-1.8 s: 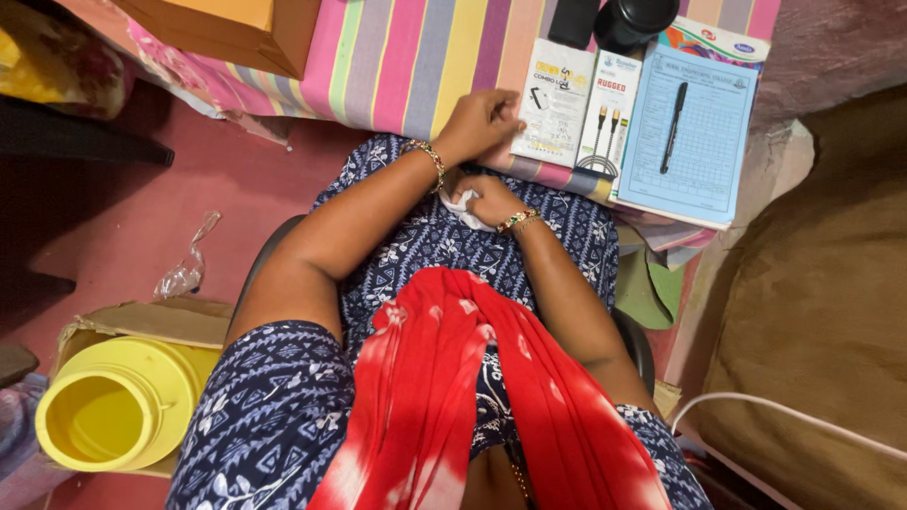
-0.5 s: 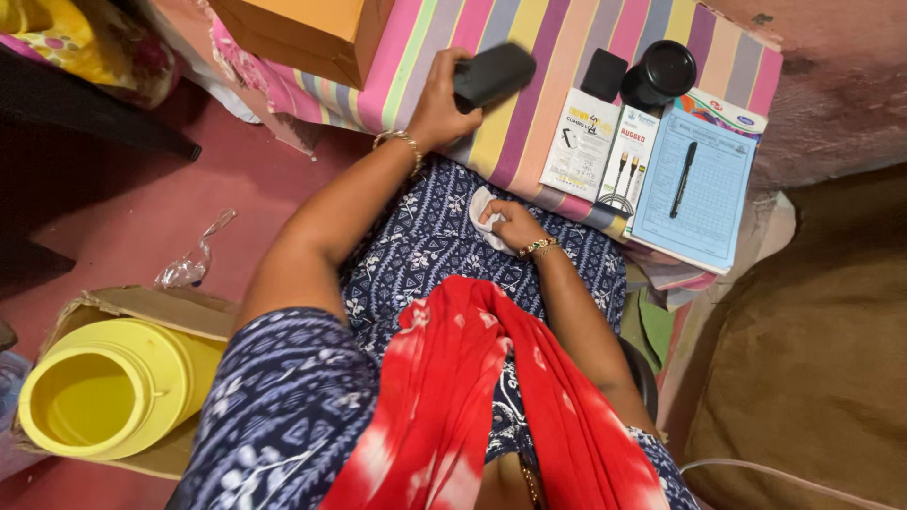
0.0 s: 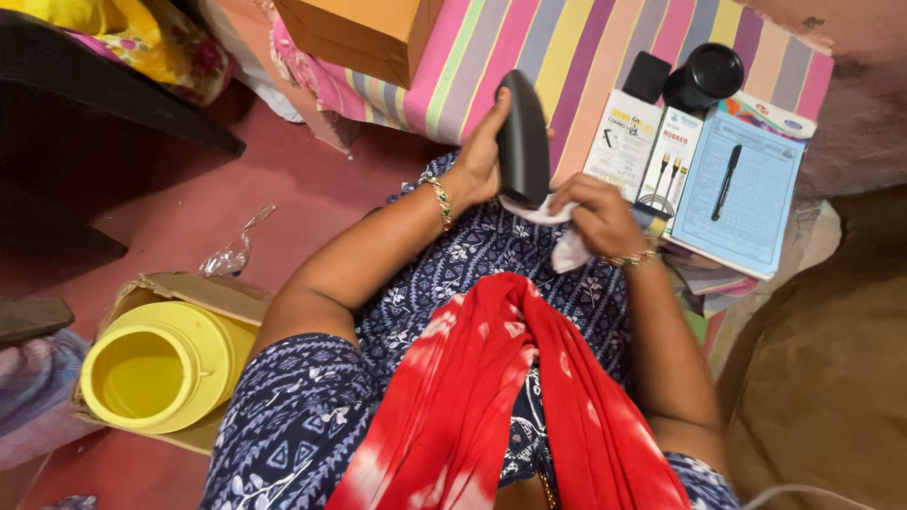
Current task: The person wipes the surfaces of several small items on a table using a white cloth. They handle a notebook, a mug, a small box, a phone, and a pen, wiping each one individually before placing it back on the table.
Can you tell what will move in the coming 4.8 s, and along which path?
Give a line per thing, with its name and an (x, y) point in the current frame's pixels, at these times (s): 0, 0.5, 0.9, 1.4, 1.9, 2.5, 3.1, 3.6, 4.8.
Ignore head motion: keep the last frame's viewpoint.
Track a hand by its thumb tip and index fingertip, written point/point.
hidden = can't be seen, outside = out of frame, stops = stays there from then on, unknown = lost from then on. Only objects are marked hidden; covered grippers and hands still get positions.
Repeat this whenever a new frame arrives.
white cloth: (556, 220) (560, 235) (612, 213) (558, 202) (610, 256) (542, 290) (588, 225) (477, 248) (475, 251)
black glasses case: (523, 139) (560, 238) (554, 262) (536, 273) (546, 198) (564, 263) (553, 247) (514, 128) (574, 70)
left hand: (499, 89)/(536, 107) (559, 215)/(578, 208) (557, 233)/(575, 251) (564, 237)/(572, 236) (536, 159)/(560, 182) (563, 262)/(576, 228) (566, 205)/(584, 232) (526, 133)/(498, 85) (564, 124)/(568, 63)
right hand: (581, 213)/(560, 212) (558, 234)/(569, 196) (616, 225)/(636, 184) (554, 251)/(574, 210) (649, 215)/(636, 229) (551, 255)/(559, 226) (594, 223)/(626, 191) (512, 294)/(481, 278) (503, 269)/(485, 266)

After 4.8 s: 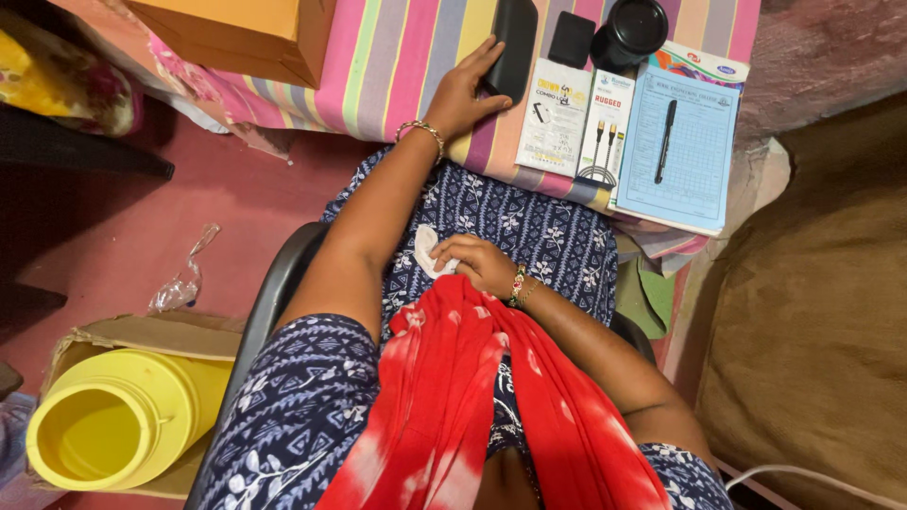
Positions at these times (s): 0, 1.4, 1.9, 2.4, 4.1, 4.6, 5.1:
white cloth: (431, 252) (443, 248) (443, 246) (446, 248) (465, 233) (470, 224) (486, 230)
black glasses case: (512, 47) (530, 40) stops
right hand: (462, 268)/(443, 267) (474, 259)/(455, 260) (473, 257)/(457, 258) (473, 258)/(457, 258) (484, 237)/(473, 239) (492, 217)/(471, 214) (514, 230)/(494, 229)

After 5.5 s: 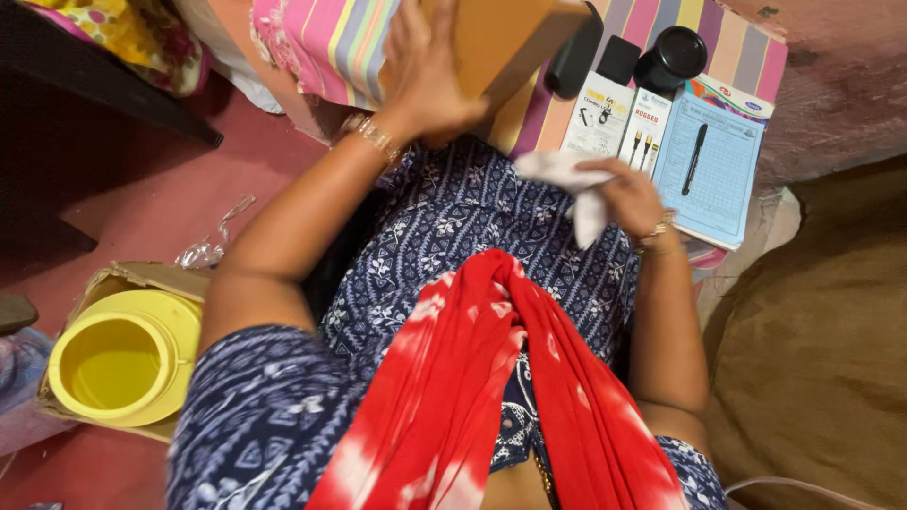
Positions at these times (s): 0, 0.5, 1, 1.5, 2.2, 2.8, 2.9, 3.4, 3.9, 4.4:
white cloth: (574, 180) (572, 185) (479, 155) (565, 92) (528, 214) (568, 163) (568, 177) (434, 218) (508, 74) (458, 208)
orange Airtel box: (496, 50) (500, 147) (517, 144) (504, 148) (474, 125) (475, 129) (477, 129) (482, 117) (478, 134) (485, 120)
left hand: (487, 98)/outside (492, 210)/(449, 101) (498, 210)/(480, 118) (491, 204)/(458, 92) (396, 98)/(431, 90) (401, 91)/(437, 89) (401, 92)/(435, 90) (428, 106)/(376, 50) (459, 132)/(402, 62) (388, 93)/(392, 54)
right hand: (602, 189)/(580, 171) (616, 201)/(630, 162) (467, 190)/(458, 137) (560, 100)/(565, 62) (551, 209)/(557, 163) (572, 167)/(573, 126) (573, 172)/(572, 143) (449, 222)/(448, 184) (522, 74)/(536, 30) (450, 235)/(441, 200)

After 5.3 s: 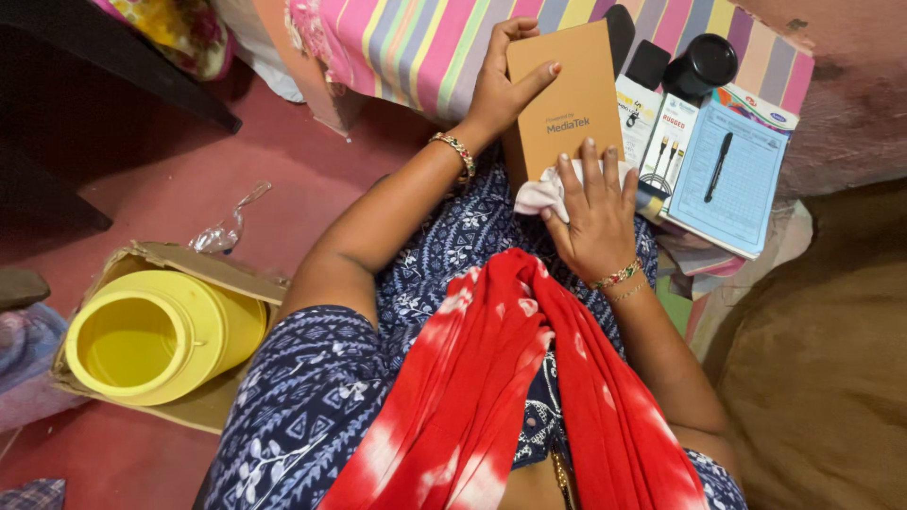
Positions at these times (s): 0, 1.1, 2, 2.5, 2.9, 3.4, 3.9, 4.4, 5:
white cloth: (550, 191) (585, 126) (681, 121) (581, 81) (576, 150) (538, 198) (522, 71) (486, 208) (529, 260)
orange Airtel box: (563, 113) (557, 144) (552, 86) (524, 40) (504, 76) (474, 116) (475, 136) (489, 112) (505, 52)
left hand: (557, 69)/(537, 30) (572, 97)/(578, 86) (575, 89)/outside (478, 8)/outside outside (471, 59)/outside (491, 78)/outside (479, 101)/(474, 3) outside
right hand: (546, 210)/(564, 155) (505, 156)/(489, 134) (668, 152)/(688, 116) (576, 100)/(595, 62) (589, 160)/(587, 141) (549, 214)/(535, 188) (514, 86)/(528, 43) (499, 236)/(470, 231) (533, 265)/(519, 262)

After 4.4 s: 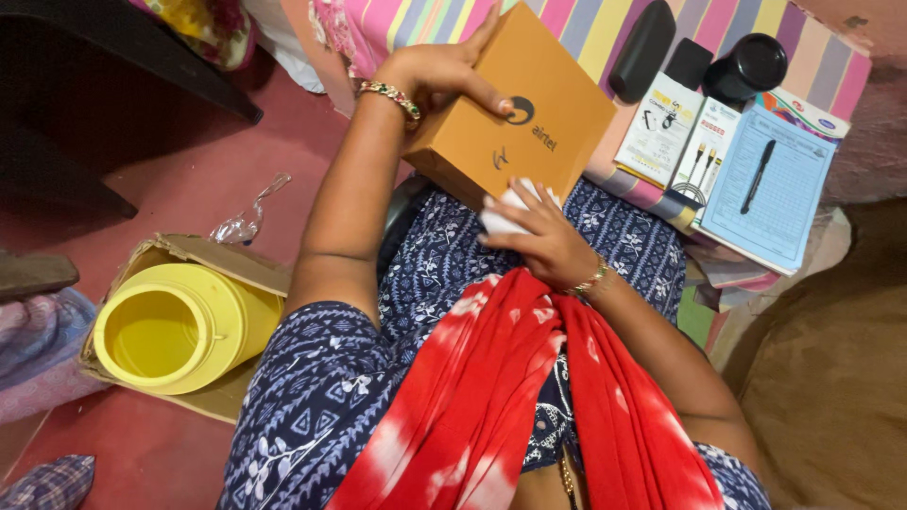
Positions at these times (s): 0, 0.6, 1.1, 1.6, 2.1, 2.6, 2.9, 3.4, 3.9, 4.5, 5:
white cloth: (507, 213) (549, 264) (554, 256) (551, 259) (552, 256) (554, 252) (555, 253) (551, 254) stops
orange Airtel box: (513, 113) (530, 51) (544, 37) (555, 40) (554, 40) (551, 49) (551, 49) (551, 49) (555, 40) (507, 29) (460, 14)
left hand: (503, 104)/(501, 3) outside (491, 46)/outside (516, 89)/outside (496, 48)/outside (444, 9)/(450, 19) (444, 9)/(450, 19) (441, 2)/(448, 17) (619, 97)/(616, 25) (538, 97)/(570, 61) unknown
right hand: (519, 241)/(490, 236) (553, 269)/(539, 265) (560, 261)/(542, 260) (562, 262)/(539, 259) (562, 260)/(540, 257) (563, 257)/(543, 254) (562, 257)/(543, 255) (561, 258)/(541, 256) (557, 262)/(536, 258) stops

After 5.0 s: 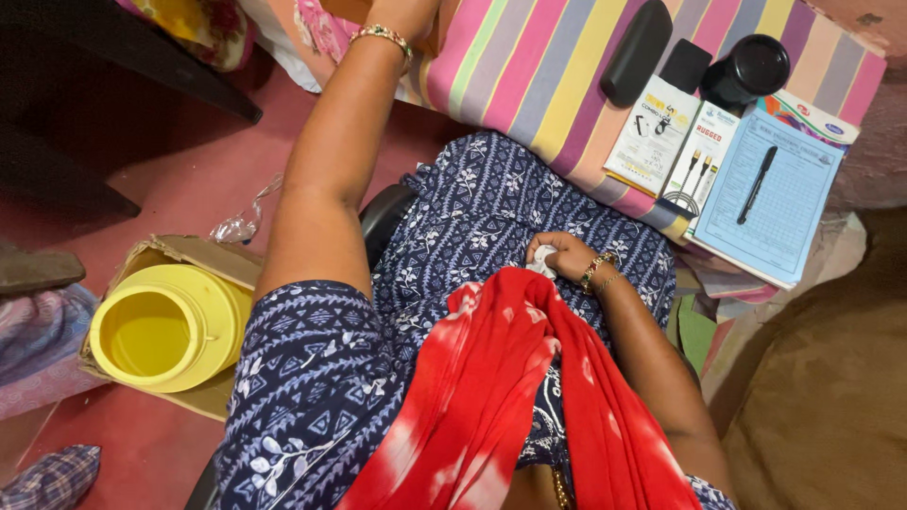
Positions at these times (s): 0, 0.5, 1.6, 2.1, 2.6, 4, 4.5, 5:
white cloth: (541, 259) (538, 258) (534, 265) (534, 261) (533, 259) (533, 261) (533, 259) (588, 185)
orange Airtel box: (451, 9) outside stops
flat white printed packet: (652, 135) (652, 135) (652, 135) (652, 135) (659, 131) (649, 128) (630, 113) (581, 93)
right hand: (549, 267)/(530, 265) (548, 267)/(527, 262) (541, 269)/(522, 268) (542, 269)/(521, 264) (542, 265)/(520, 262) (541, 267)/(522, 265) (544, 266)/(524, 262) (601, 196)/(588, 176)

